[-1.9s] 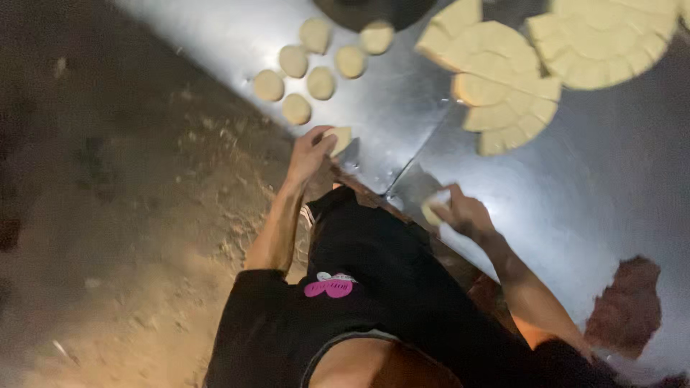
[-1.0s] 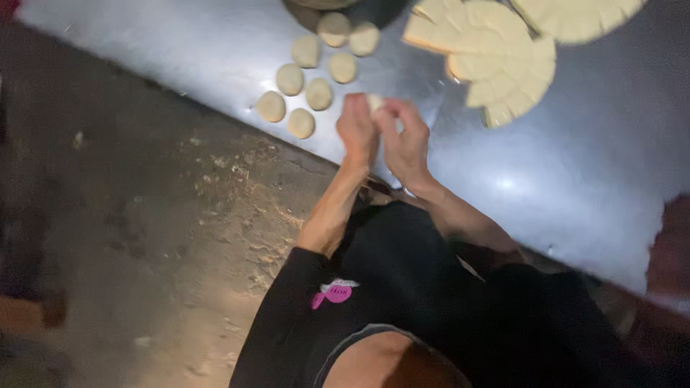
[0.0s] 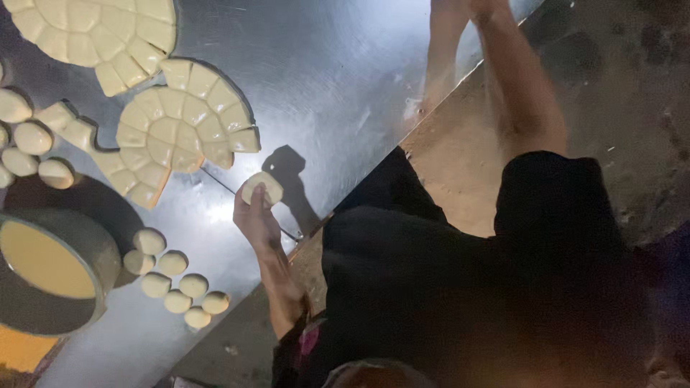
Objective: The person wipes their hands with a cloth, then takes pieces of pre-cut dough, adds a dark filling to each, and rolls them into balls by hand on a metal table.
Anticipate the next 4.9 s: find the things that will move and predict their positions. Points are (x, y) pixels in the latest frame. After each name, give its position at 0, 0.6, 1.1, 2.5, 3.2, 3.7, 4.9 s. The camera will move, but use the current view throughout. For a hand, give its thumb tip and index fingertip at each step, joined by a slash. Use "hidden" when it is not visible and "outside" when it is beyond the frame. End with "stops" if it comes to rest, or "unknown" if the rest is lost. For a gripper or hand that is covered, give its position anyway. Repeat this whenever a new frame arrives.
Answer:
pale dough piece: (262, 189) (250, 183) (207, 202) (172, 246) (272, 196) hidden (132, 358)
pale dough piece: (219, 154) (219, 154) (219, 154) (219, 154) hidden hidden (181, 325)
left hand: (258, 188)/(253, 179) (243, 184)/(244, 175) (212, 201)/(210, 185) (149, 248)/(176, 223) (185, 244)/(180, 236) unknown
right hand: (445, 2)/outside (378, 32)/(373, 30) (232, 208)/(203, 201) (175, 257)/(161, 259) (263, 191)/(251, 178) (264, 195)/(245, 174) (168, 352)/(158, 345)

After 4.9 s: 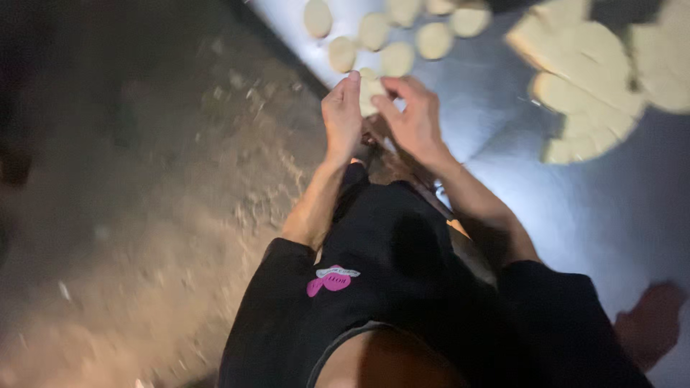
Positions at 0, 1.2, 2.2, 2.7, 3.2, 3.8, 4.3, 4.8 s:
pale dough piece: (371, 96) (532, 175) (503, 130) (518, 156) (519, 136) (498, 176) (491, 190) (484, 202)
left hand: (355, 78)/(367, 83) (531, 171)/(532, 161) (499, 134)/(506, 122) (501, 157)/(514, 136) (511, 97)/(518, 130) (501, 155)/(501, 173) (461, 79)/(454, 83) (480, 57)/(477, 43)
right hand: (378, 99)/(383, 84) (630, 308)/(642, 305) (522, 142)/(534, 125) (515, 170)/(522, 160) (520, 158)/(535, 149) (487, 186)/(497, 177) (485, 173)/(510, 154) (484, 201)/(490, 184)

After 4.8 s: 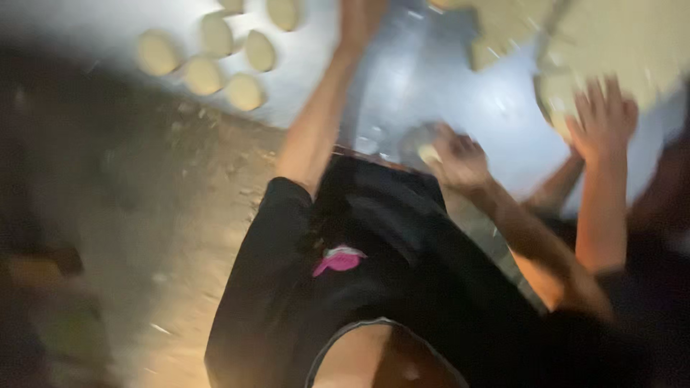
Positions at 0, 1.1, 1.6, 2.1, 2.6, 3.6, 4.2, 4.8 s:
pale dough piece: (429, 154) (158, 4) stops
pale dough piece: hidden (371, 71) (410, 82) (402, 84) (411, 78) (449, 80) (426, 72) (415, 119)
left hand: outside (347, 64)/(354, 66) (454, 100)/(454, 87) (468, 92)/(464, 82) (464, 84)/(463, 78) (455, 112)/(462, 70) (439, 35)/(468, 68) (404, 106)/(417, 112)
right hand: (428, 154)/(429, 131) (378, 46)/(370, 70) (582, 135)/(597, 122) (636, 155)/(664, 142) (616, 125)/(628, 114) (466, 126)/(470, 110) (474, 120)/(485, 113) (420, 140)/(421, 124)

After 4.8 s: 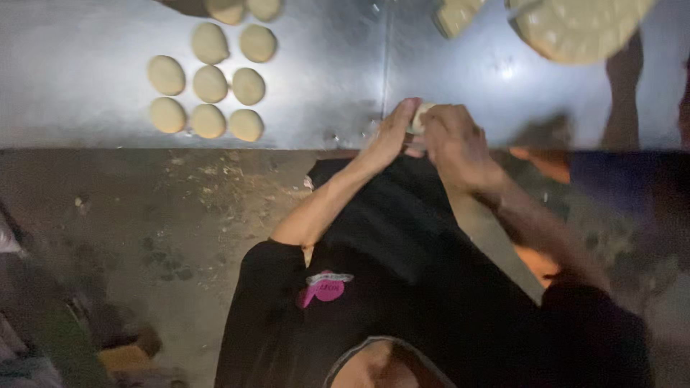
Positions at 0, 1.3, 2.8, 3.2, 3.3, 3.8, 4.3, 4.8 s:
pale dough piece: (422, 117) (404, 133) (163, 47) stops
pale dough piece: (453, 18) (328, 96) (445, 77) (450, 74) (445, 73) (457, 77) (375, 88) (401, 116)
pinch of dark filling: hidden hidden hidden hidden hidden (489, 70) (376, 93) hidden
left hand: (406, 105)/(420, 108) (340, 94)/(326, 87) (432, 79)/(430, 73) (434, 77)/(432, 64) (429, 76)/(428, 64) (435, 70)/(439, 68) (372, 90)/(374, 74) (385, 113)/(389, 94)
right hand: (430, 131)/(427, 117) (396, 134)/(390, 123) unknown

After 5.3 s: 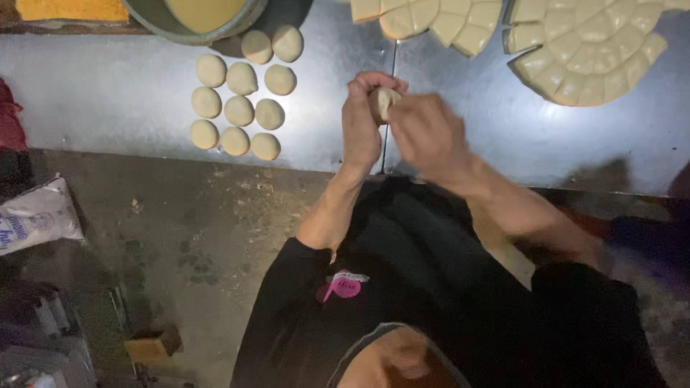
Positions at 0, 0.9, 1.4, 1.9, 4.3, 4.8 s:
pale dough piece: (385, 102) (444, 165) (438, 166) (433, 166) (300, 150) (300, 150)
left hand: (354, 86)/(392, 88) (347, 135)/(354, 130) (328, 49)/(330, 49) (345, 16)/(337, 6) (438, 113)/(434, 105) (429, 117)/(429, 108)
right hand: (393, 119)/(392, 109) (445, 164)/(441, 164) (407, 142)/(417, 110) (411, 162)/(414, 147) outside unknown

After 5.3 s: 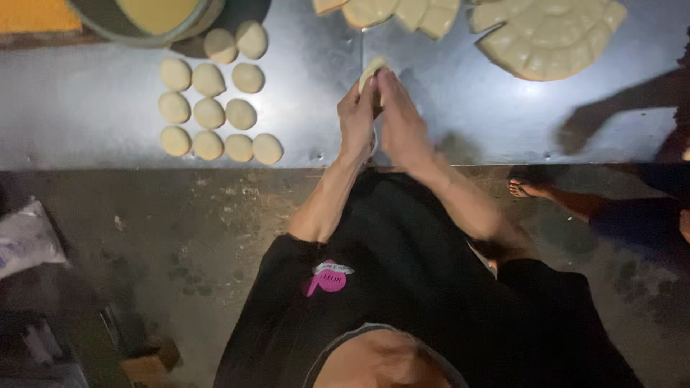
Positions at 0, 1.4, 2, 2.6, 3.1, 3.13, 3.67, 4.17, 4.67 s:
pale dough piece: (373, 75) (359, 87) (446, 132) (440, 140) (435, 146) (435, 146) (284, 115) stops
pale dough piece: hidden hidden hidden hidden (371, 127) (366, 128) (343, 151) (354, 105) (377, 76)
stretched dough scrap: hidden hidden hidden hidden (389, 107) (384, 110) (462, 77) stops
left hand: (371, 81)/(379, 71) (329, 72)/(359, 73) (369, 59)/(358, 57) outside (341, 145)/(340, 138) (337, 149)/(337, 142) (338, 159)/(338, 156) (342, 100)/(346, 91) (366, 71)/(368, 68)
right hand: (395, 101)/(394, 66) (352, 98)/(345, 77) (444, 133)/(440, 121) (420, 114)/(424, 78) (427, 123)/(432, 95) (430, 131)/(431, 109) (305, 133)/(298, 127) (391, 94)/(391, 80) (382, 86)/(384, 78)

